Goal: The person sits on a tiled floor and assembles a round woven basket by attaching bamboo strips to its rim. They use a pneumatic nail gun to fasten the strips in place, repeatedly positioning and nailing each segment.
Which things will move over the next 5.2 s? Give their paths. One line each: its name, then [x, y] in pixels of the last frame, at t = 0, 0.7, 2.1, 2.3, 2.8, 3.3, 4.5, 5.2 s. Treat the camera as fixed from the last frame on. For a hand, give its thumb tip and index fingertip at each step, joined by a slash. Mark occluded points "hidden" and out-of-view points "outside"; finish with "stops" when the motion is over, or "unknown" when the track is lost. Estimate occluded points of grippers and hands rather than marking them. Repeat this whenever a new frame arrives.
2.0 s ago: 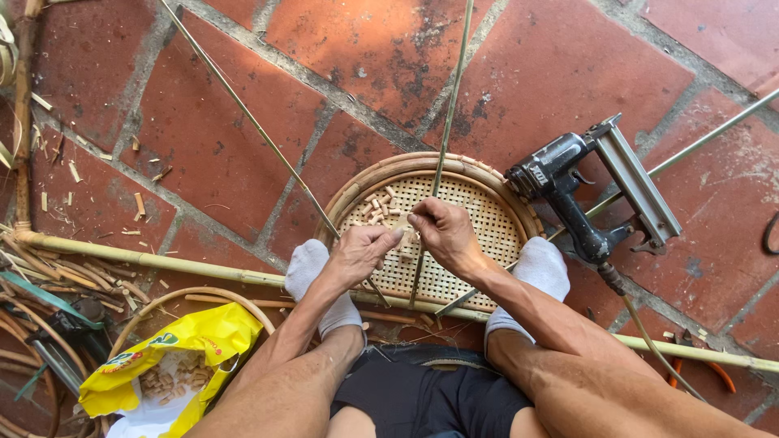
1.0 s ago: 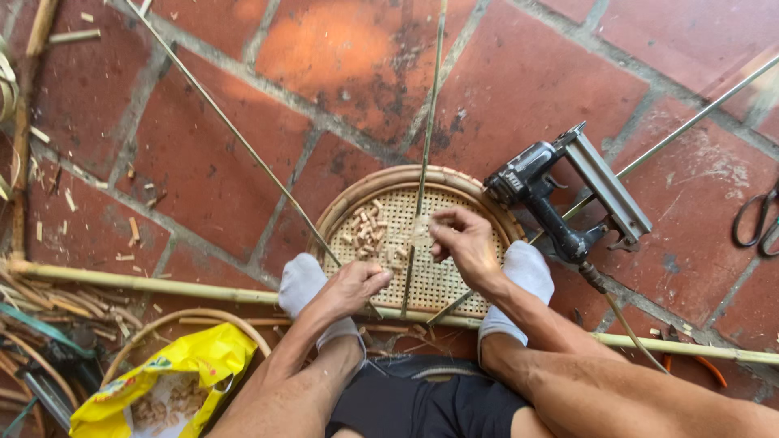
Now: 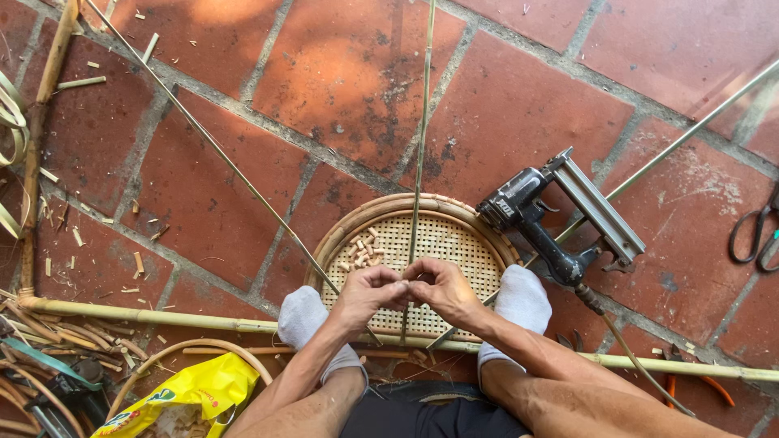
black pneumatic nail gun: [554, 220] [554, 220] [539, 208] [547, 205] [608, 185] [568, 187] [471, 156] [445, 154]
crumpled scrap of pale tape: [405, 285] [403, 267] [443, 41] stops
left hand: [400, 283]/[405, 280] [397, 258]/[402, 260] [333, 287]/[336, 294] [331, 275]/[332, 274] [354, 263]/[345, 256] [363, 241]/[364, 232] [403, 197]/[403, 195] [404, 198]/[399, 200]
right hand: [402, 284]/[401, 278] [397, 267]/[406, 260] [502, 237]/[526, 193] [516, 229]/[525, 183] [565, 188]/[583, 165] [533, 173]/[550, 160] [446, 144]/[461, 127] [407, 142]/[416, 148]

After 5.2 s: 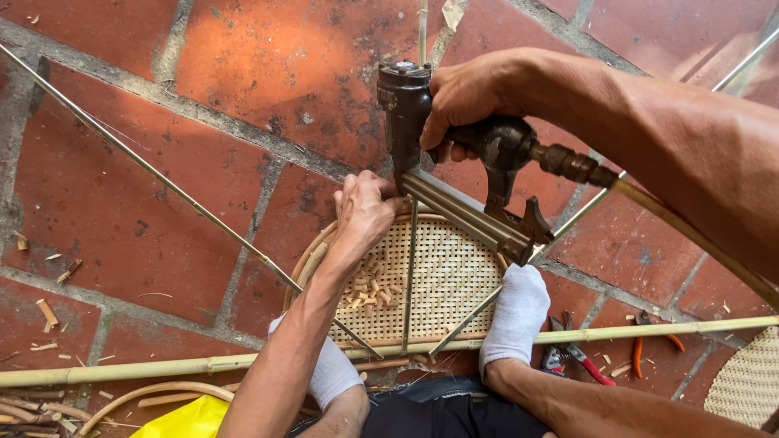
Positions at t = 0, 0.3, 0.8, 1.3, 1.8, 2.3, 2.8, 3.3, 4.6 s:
black pneumatic nail gun: [460, 152] [452, 149] [448, 151] [449, 151] [452, 125] [430, 130] [419, 123] [420, 134] [413, 143]
left hand: [408, 201]/[398, 201] [407, 202]/[397, 199] [405, 201]/[395, 199] [404, 202]/[397, 200] [378, 211]/[375, 208] [384, 213]/[376, 221] [378, 197]/[378, 191] [383, 197]/[381, 191] [381, 200]/[377, 200]
right hand: [426, 146]/[432, 149] [418, 138]/[421, 142] [389, 108]/[425, 140] [396, 108]/[417, 134] [402, 92]/[421, 110] [389, 111]/[395, 95] [381, 108]/[397, 107] [365, 115]/[393, 119] [360, 120]/[387, 141]

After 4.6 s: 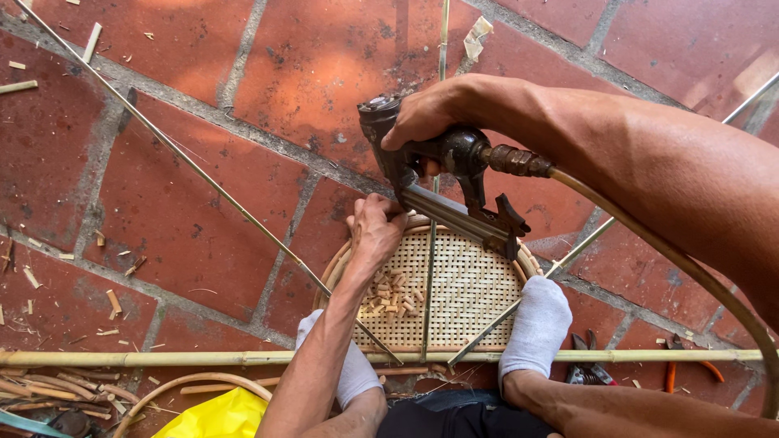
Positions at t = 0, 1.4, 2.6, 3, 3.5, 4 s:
black pneumatic nail gun: [438, 167] [456, 159] [418, 186] [421, 185] [435, 154] [460, 145]
left hand: [405, 220]/[402, 220] [394, 230]/[395, 221] [396, 230]/[393, 224] [396, 230]/[393, 227] [370, 235]/[368, 228] [375, 285]/[380, 288]
right hand: [390, 145]/[414, 164] [415, 145]/[441, 119] [368, 169]/[394, 180] [365, 165]/[395, 182] [393, 146]/[421, 150] [419, 131]/[426, 109]

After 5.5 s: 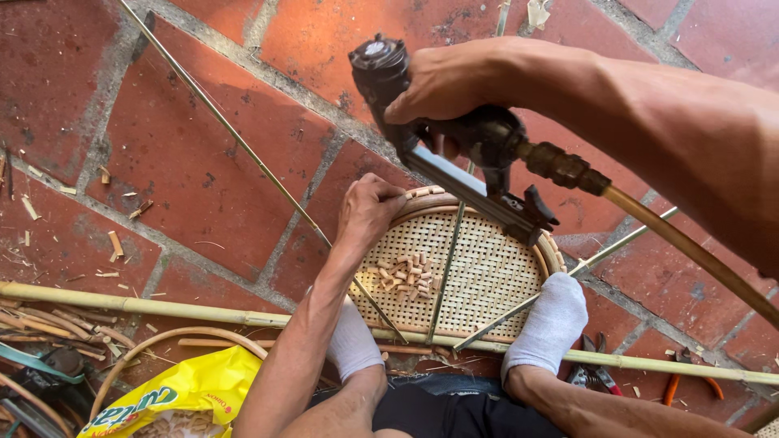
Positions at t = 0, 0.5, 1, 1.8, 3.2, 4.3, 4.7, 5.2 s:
black pneumatic nail gun: [446, 134] [434, 153] [437, 152] [452, 120] [524, 118] [391, 158] [394, 160] [404, 136]
left hand: [403, 201]/[401, 196] [405, 202]/[400, 200] [405, 200]/[402, 201] [386, 261]/[390, 270] [380, 209]/[383, 204] stops
right hand: [398, 114]/[428, 128] [377, 134]/[410, 146] [383, 132]/[415, 145] [405, 122]/[433, 108] [517, 71]/[517, 88] [334, 152]/[371, 152] [337, 147]/[371, 155] [354, 132]/[386, 121]

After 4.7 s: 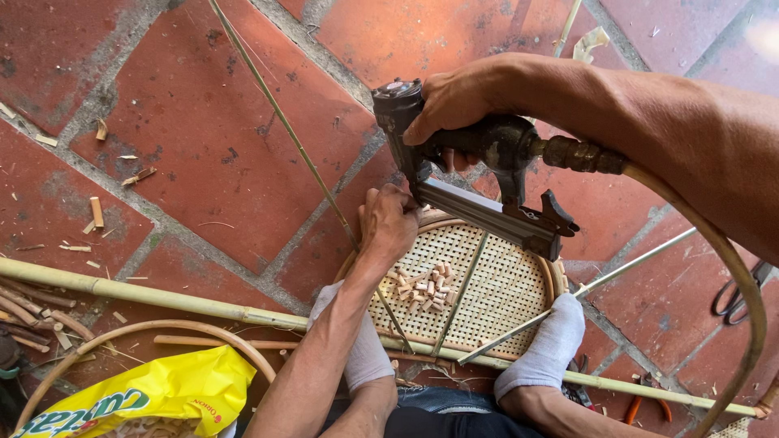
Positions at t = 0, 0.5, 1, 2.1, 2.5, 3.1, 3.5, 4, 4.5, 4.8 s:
black pneumatic nail gun: [465, 162] [487, 140] [572, 163] [570, 159] [574, 159] [560, 162] [558, 163] [560, 160] [532, 153] [485, 152]
left hand: [419, 208]/[414, 212] [423, 208]/[418, 206] [435, 269]/[452, 270] [404, 208]/[405, 203] [410, 216]/[408, 214] [406, 264]/[409, 261] [417, 269]/[414, 269] [407, 205]/[408, 201] stops
right hand: [409, 139]/[438, 153] [442, 127]/[464, 122] [549, 141]/[562, 99] [552, 136]/[558, 112] [559, 135]/[561, 116] [540, 143]/[556, 108] [531, 144]/[555, 107] [534, 143]/[558, 109] [497, 137]/[519, 109] [432, 140]/[451, 136]

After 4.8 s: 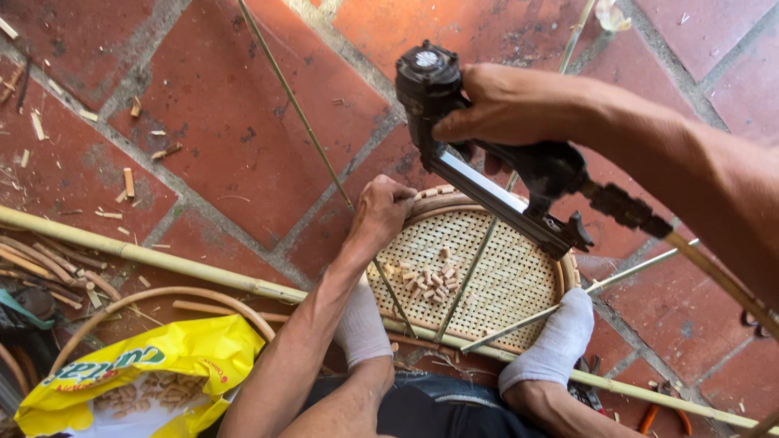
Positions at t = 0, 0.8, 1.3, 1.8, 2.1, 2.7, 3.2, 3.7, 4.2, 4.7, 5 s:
black pneumatic nail gun: [484, 146] [449, 155] [448, 159] [480, 140] [504, 162] [525, 165] [526, 170] [531, 163] [534, 157] [447, 175] [476, 144]
left hand: [410, 200]/[412, 192] [411, 205]/[409, 204] [413, 211]/[412, 214] [421, 220]/[420, 217] [445, 267]/[447, 275] [444, 290]/[450, 280] [424, 279]/[422, 273] [401, 211]/[395, 209] [403, 211]/[398, 208] [407, 211]/[400, 209] [414, 245]/[410, 242]
right hand: [431, 131]/[453, 129] [393, 138]/[420, 143] [391, 145]/[418, 150] [433, 126]/[464, 131] [460, 148]/[488, 112] [482, 143]/[513, 108] [488, 152]/[518, 112] [489, 147]/[520, 110] [487, 142]/[516, 108] [405, 161]/[437, 164] [424, 140]/[446, 102]

